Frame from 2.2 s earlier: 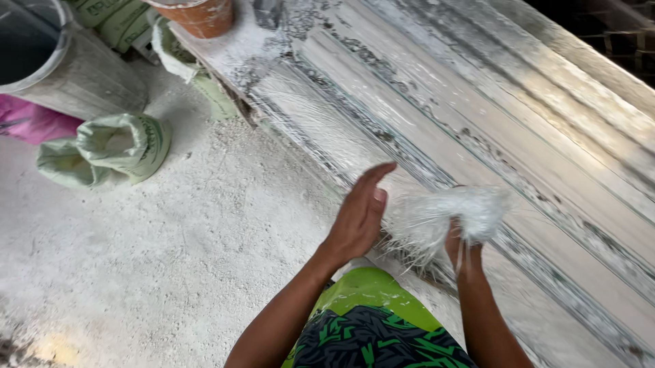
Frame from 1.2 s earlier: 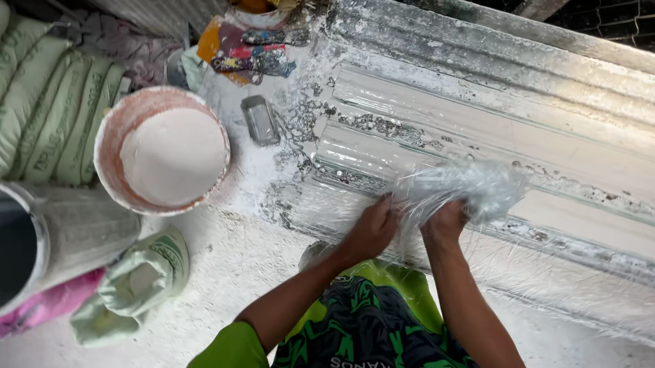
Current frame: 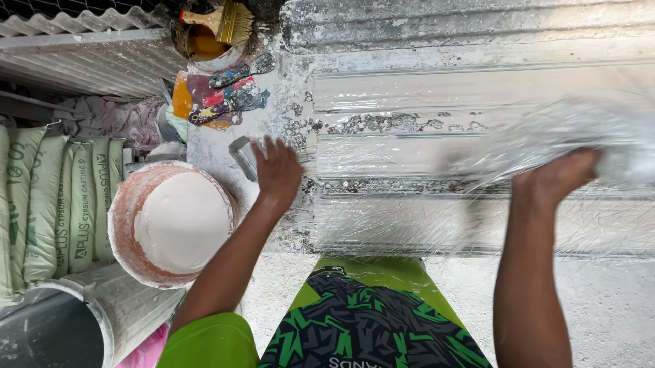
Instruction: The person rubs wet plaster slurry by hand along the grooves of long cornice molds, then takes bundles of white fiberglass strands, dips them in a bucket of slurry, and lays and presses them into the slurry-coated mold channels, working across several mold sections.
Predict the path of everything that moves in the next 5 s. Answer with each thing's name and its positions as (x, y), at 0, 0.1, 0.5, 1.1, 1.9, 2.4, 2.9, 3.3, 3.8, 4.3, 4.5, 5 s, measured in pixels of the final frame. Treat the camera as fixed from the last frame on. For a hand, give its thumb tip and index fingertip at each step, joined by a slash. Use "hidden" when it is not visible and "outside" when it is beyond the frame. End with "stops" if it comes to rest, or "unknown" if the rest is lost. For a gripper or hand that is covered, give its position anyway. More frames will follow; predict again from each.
bundle of white fiberglass strands: (573, 143) (510, 158) outside outside outside outside outside outside outside outside outside outside
left hand: (313, 155)/(300, 141) (347, 159)/(334, 138) (370, 163)/(375, 163) (403, 169)/(405, 168) (425, 167)/(406, 165) (471, 168)/(470, 165) (527, 181)/(533, 181) (605, 193)/(593, 170) (615, 154)/(584, 142) (602, 162)/(582, 169) outside outside/(632, 152)
right hand: (601, 137)/(587, 112) (552, 146)/(536, 126) outside outside outside outside outside outside outside outside outside outside

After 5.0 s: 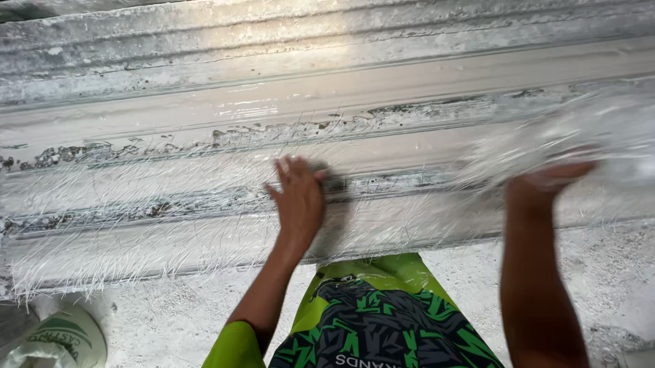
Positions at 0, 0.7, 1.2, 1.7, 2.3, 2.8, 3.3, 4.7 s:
bundle of white fiberglass strands: (573, 141) (498, 156) (623, 99) outside outside outside outside outside
left hand: (322, 175)/(301, 159) (440, 182)/(432, 162) (410, 163)/(385, 162) (433, 153)/(427, 156) (498, 155)/(486, 158) (594, 167)/(587, 171) (629, 153)/(608, 131) outside
right hand: (580, 142)/(549, 116) (532, 141)/(505, 130) (642, 99)/(614, 83) outside outside outside outside outside

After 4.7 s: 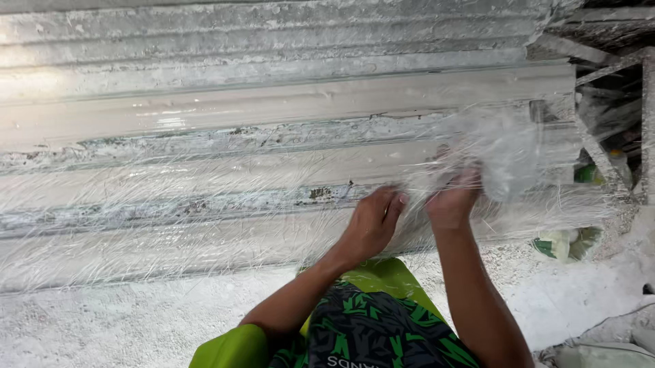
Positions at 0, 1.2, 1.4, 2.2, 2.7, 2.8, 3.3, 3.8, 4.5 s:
bundle of white fiberglass strands: (481, 158) (559, 141) (603, 131) outside outside outside outside outside outside
left hand: (394, 198)/(393, 186) (452, 183)/(443, 168) (434, 181)/(433, 185) (431, 159)/(430, 157) (516, 165)/(508, 170) (481, 159)/(472, 165) (544, 171)/(538, 174) (600, 167)/(579, 145) (636, 164)/(610, 139)
right hand: (489, 159)/(476, 142) (557, 136)/(532, 115) (606, 122)/(580, 103) outside outside/(633, 88) outside (627, 128)/(631, 109) outside outside

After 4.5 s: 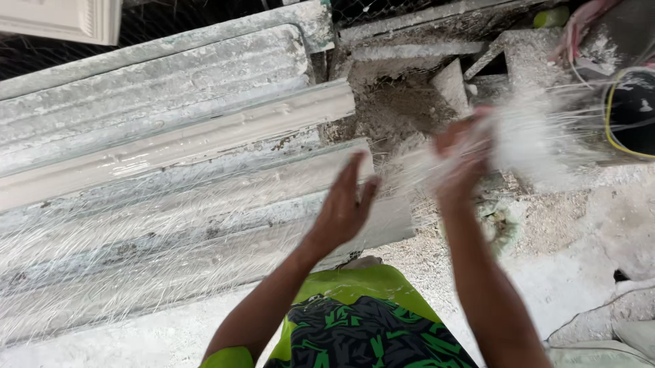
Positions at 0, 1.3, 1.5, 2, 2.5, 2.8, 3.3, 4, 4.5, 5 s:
bundle of white fiberglass strands: (501, 143) (617, 104) (458, 140) (500, 89) (295, 155) (291, 98) (65, 188) outside outside outside
left hand: (371, 182)/(358, 157) (332, 156)/(316, 147) (372, 177)/(367, 164) (233, 187)/(230, 194) (235, 209)/(240, 202) (94, 227)/(102, 222) (5, 259)/(24, 259) outside outside outside
right hand: (503, 126)/(482, 109) (624, 87)/(603, 75) (463, 119)/(444, 115) (505, 70)/(485, 63) (286, 142)/(276, 144) (292, 84)/(286, 65) (81, 153)/(84, 155) outside outside outside

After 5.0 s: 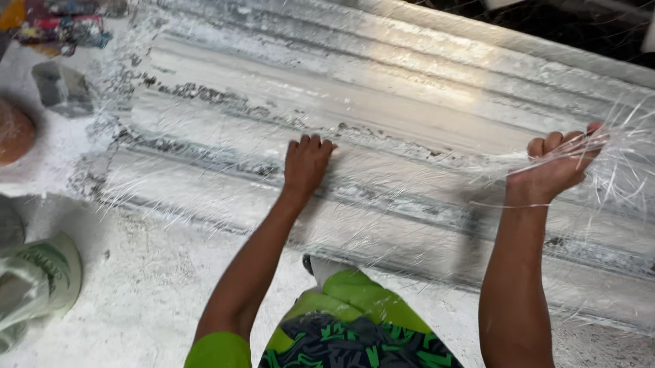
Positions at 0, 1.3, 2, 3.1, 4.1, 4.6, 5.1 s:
bundle of white fiberglass strands: (583, 153) outside outside hidden hidden hidden hidden
left hand: (331, 148)/(327, 148) outside outside outside outside outside outside
right hand: (602, 137)/(583, 133) outside outside outside outside outside outside

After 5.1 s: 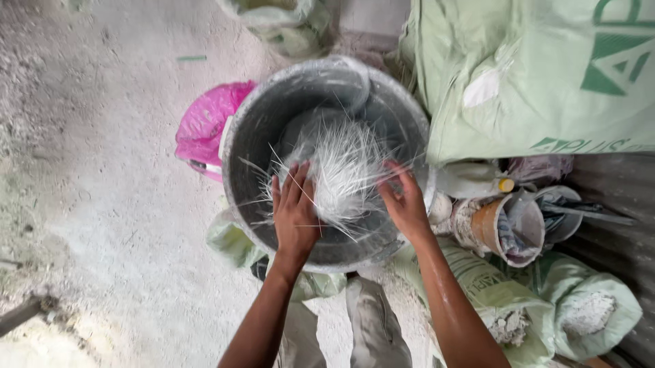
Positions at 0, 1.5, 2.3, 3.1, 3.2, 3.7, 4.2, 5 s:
bundle of white fiberglass strands: (336, 176) (325, 160) (367, 200) (570, 108) outside outside outside outside
left hand: (314, 200)/(311, 177) (319, 148)/(316, 144) (368, 190)/(382, 173) (425, 202)/(428, 173) (395, 190)/(392, 174) (445, 265)/(446, 231) outside outside
right hand: (376, 180)/(382, 158) (386, 261)/(382, 249) (359, 217)/(358, 159) (577, 94)/outside outside outside outside outside

